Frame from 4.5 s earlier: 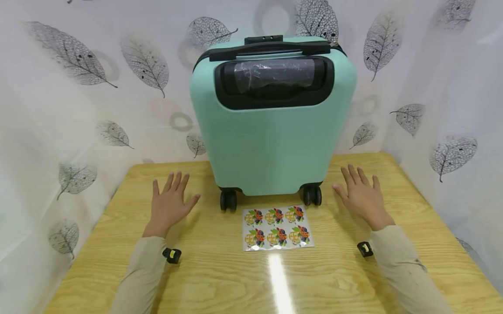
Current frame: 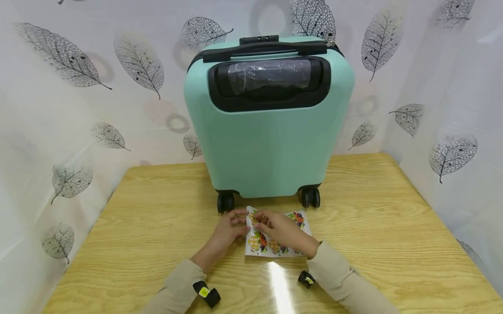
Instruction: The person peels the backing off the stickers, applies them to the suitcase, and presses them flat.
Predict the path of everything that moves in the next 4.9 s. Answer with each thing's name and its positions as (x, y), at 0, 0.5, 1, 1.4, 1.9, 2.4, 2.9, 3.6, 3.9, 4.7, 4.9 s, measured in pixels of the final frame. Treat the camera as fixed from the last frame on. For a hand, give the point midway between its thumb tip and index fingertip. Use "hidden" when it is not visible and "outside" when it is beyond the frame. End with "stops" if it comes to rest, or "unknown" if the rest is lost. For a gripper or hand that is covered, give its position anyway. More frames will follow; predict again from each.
colorful fruit sticker: (255, 217) (253, 218) (253, 219) (255, 219) (255, 221) (258, 222) (264, 220) (271, 215) (274, 215) stops
left hand: (249, 221) (251, 220) (250, 222) (249, 222) (248, 225) (248, 229) (249, 230) (244, 228) (243, 230) (249, 222) (259, 220)
right hand: (253, 222) (251, 224) (252, 224) (253, 226) (254, 224) (259, 222) (268, 218) (281, 215) (284, 215) (285, 209) (284, 210)

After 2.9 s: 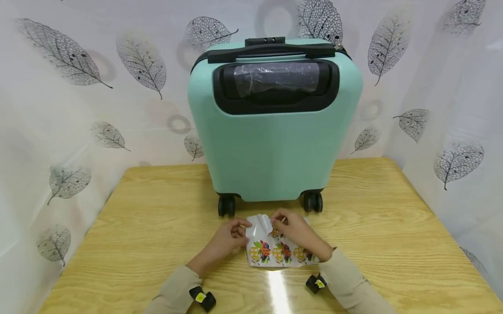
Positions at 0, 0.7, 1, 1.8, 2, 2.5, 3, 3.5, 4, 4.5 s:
colorful fruit sticker: (266, 224) (273, 219) (276, 219) (279, 217) (277, 216) (275, 217) (274, 214) (273, 213) stops
left hand: (250, 234) (245, 232) (245, 234) (250, 226) (261, 224) (270, 224) (274, 224) (275, 221) (268, 217) (265, 216)
right hand: (270, 222) (283, 219) (286, 219) (288, 214) (287, 214) (282, 213) (280, 211) (275, 209) (280, 208) (282, 208)

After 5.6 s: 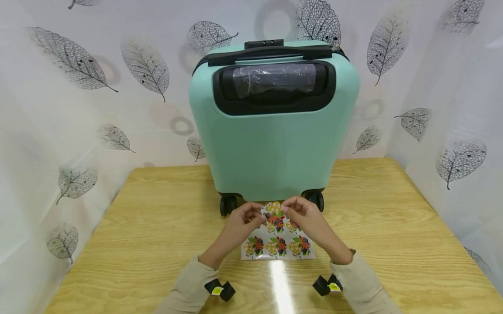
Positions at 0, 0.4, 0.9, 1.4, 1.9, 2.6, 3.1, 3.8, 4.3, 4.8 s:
colorful fruit sticker: (273, 212) (273, 213) (273, 217) (273, 211) (273, 206) (268, 173) (266, 156) (271, 139) (273, 136) (271, 134)
left hand: (265, 214) (264, 215) (265, 217) (264, 216) (264, 209) (258, 178) (256, 161) (259, 143) (259, 141) (258, 139)
right hand: (282, 208) (282, 209) (281, 213) (282, 210) (282, 208) (278, 175) (277, 157) (283, 141) (286, 138) (285, 137)

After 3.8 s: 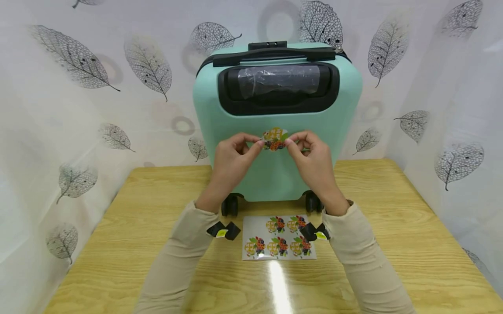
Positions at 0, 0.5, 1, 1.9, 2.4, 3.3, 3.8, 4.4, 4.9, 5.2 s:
left hand: (263, 143) (263, 141) (261, 139) (261, 137) (262, 137) (260, 136) (263, 136) (268, 133) (268, 142) (271, 149)
right hand: (286, 141) (289, 138) (288, 138) (288, 136) (289, 135) (291, 136) (284, 136) (279, 133) (280, 142) (278, 148)

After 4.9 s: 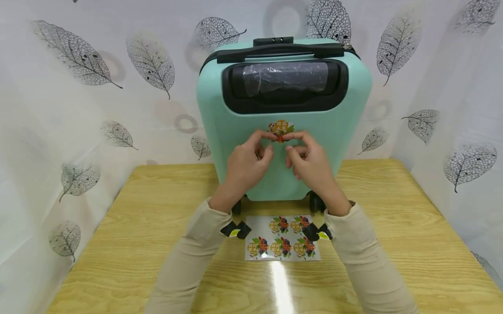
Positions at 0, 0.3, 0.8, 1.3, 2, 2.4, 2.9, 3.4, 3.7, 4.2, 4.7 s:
left hand: (273, 142) (276, 148) (277, 154) (273, 166) (254, 192) (244, 209) (239, 226) (243, 235) (245, 238) (248, 239) (243, 237)
right hand: (285, 142) (283, 147) (281, 153) (285, 161) (293, 187) (283, 207) (270, 226) (264, 235) (261, 242) stops

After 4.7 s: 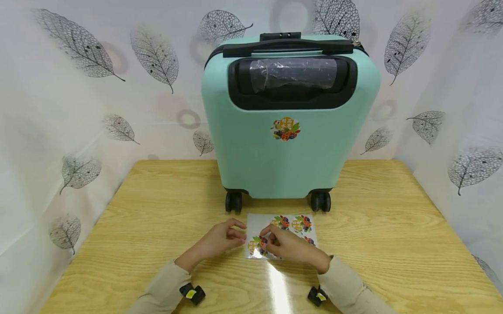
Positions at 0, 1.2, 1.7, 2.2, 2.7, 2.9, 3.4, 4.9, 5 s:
left hand: (245, 235) (253, 237) (252, 238) (252, 236) (252, 237) (254, 237) (256, 236) (251, 241) (251, 241)

